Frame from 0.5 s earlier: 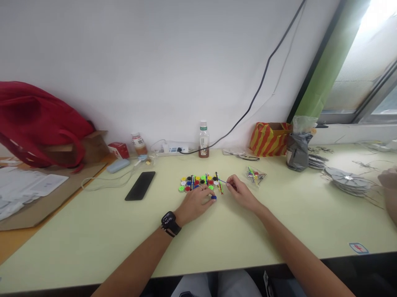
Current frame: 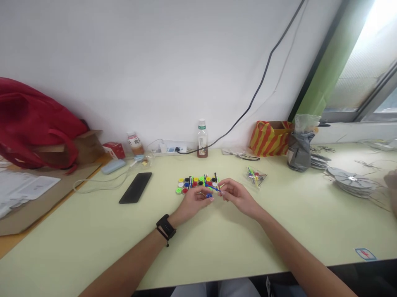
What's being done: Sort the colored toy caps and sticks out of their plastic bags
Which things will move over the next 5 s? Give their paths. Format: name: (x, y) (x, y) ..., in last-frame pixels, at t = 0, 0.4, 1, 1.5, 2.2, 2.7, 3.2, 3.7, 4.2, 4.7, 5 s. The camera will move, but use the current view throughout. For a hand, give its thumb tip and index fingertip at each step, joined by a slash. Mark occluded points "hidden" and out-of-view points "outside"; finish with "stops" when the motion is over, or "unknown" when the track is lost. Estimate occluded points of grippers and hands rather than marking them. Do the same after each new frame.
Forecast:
blue toy stick: (213, 188) (208, 196) (207, 201) (215, 201) (215, 198) (216, 197) (215, 196) (217, 200) (220, 199) (230, 177) (243, 171)
blue toy cap: (209, 196) (211, 196) (211, 201) (215, 198) (214, 194) (214, 194) (215, 195) (215, 198) (219, 196) (230, 178) (243, 172)
clear plastic bag of colored sticks: (256, 177) (256, 177) (256, 177) (256, 177) (256, 177) (256, 177) (263, 176) stops
left hand: (216, 201)/(213, 195) (217, 200)/(218, 194) (214, 204)/(216, 201) (216, 201)/(215, 196) (214, 197)/(212, 191) (215, 199)/(213, 193) (214, 197)/(212, 193) (217, 202)/(215, 196) (216, 201)/(219, 197) (210, 197)/(215, 185) (211, 200)/(215, 192)
right hand: (222, 192)/(219, 187) (217, 198)/(215, 196) (218, 200)/(217, 197) (221, 192)/(218, 184) (220, 193)/(222, 199) (220, 193)/(221, 198) (246, 184)/(249, 179) (217, 197)/(217, 202) (220, 195)/(217, 191) (233, 180)/(231, 181) (244, 176)/(242, 176)

